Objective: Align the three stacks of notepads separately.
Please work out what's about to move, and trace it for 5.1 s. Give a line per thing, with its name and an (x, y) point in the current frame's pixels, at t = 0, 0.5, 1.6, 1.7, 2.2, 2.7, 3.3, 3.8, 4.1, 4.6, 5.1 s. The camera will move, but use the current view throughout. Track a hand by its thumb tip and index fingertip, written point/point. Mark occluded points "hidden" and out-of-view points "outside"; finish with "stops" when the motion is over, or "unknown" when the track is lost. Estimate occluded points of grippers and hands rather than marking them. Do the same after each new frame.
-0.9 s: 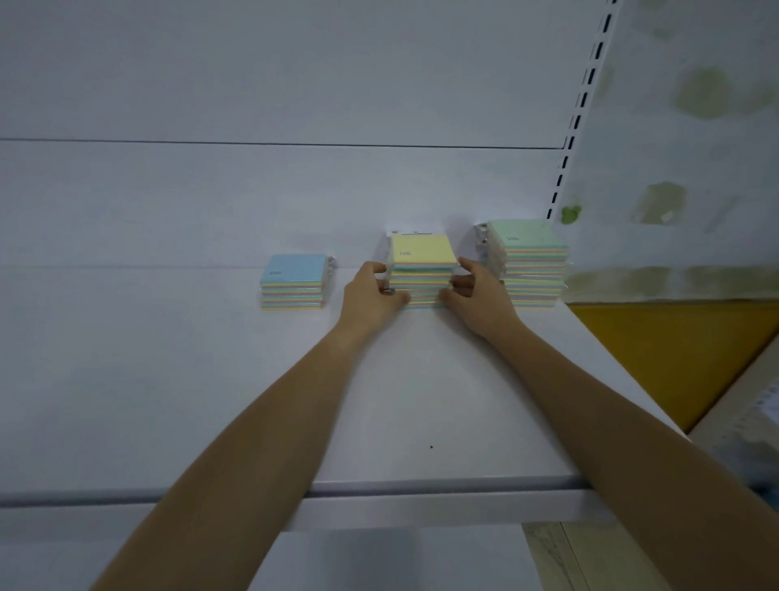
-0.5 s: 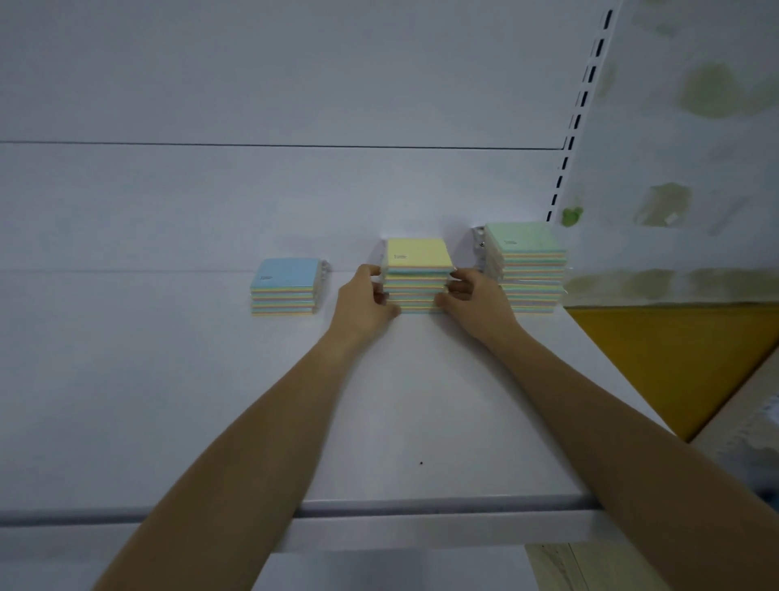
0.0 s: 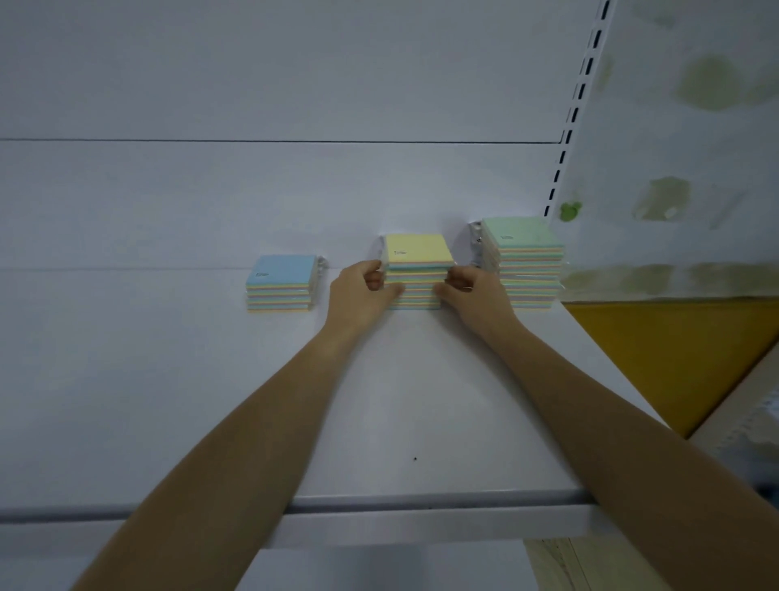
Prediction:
yellow-topped notepad stack: (416, 269) (416, 269) (413, 271) (413, 270) (411, 270) (411, 269) (443, 271) stops
left hand: (400, 286)/(382, 263) (396, 269)/(372, 242) (389, 256)/(381, 250) (388, 257)/(382, 249) (396, 282)/(380, 260) (390, 299)/(379, 266) (436, 236)/(436, 201) (512, 309)/(469, 272) (503, 301)/(492, 276) (505, 288)/(494, 291) (507, 279)/(500, 281)
right hand: (436, 284)/(436, 276) (438, 272)/(433, 260) (439, 265)/(444, 245) (439, 264)/(444, 246) (438, 283)/(439, 247) (432, 298)/(436, 248) (526, 219)/(537, 164) (552, 310)/(546, 283) (551, 296)/(547, 281) (554, 286)/(549, 282) (561, 283)/(548, 271)

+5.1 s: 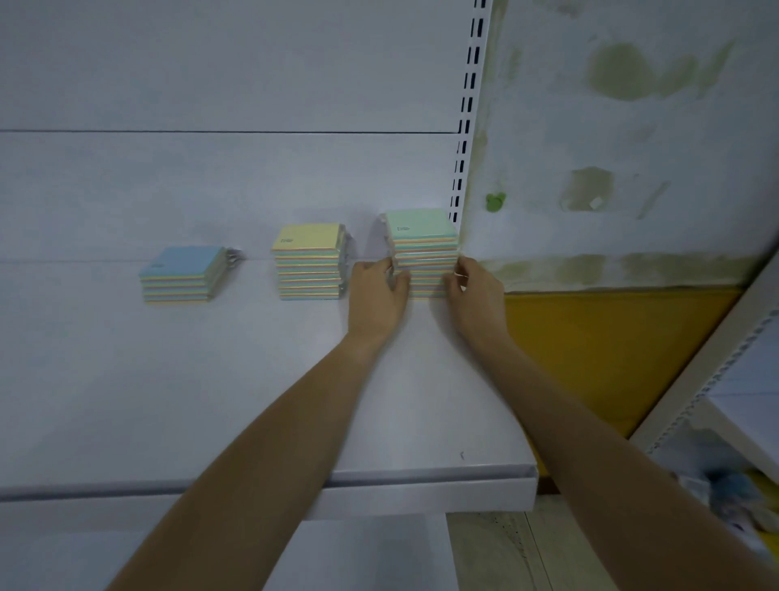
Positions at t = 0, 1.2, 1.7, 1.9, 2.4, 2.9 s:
left hand: (402, 267)/(401, 270) (399, 246)/(394, 221) (401, 245)/(392, 218) (402, 262)/(376, 227) (398, 295)/(387, 267) (402, 282)/(388, 260)
right hand: (453, 271)/(446, 260) (457, 243)/(463, 222) (452, 246)/(463, 223) (444, 268)/(463, 238) (442, 286)/(448, 257) (450, 275)/(441, 275)

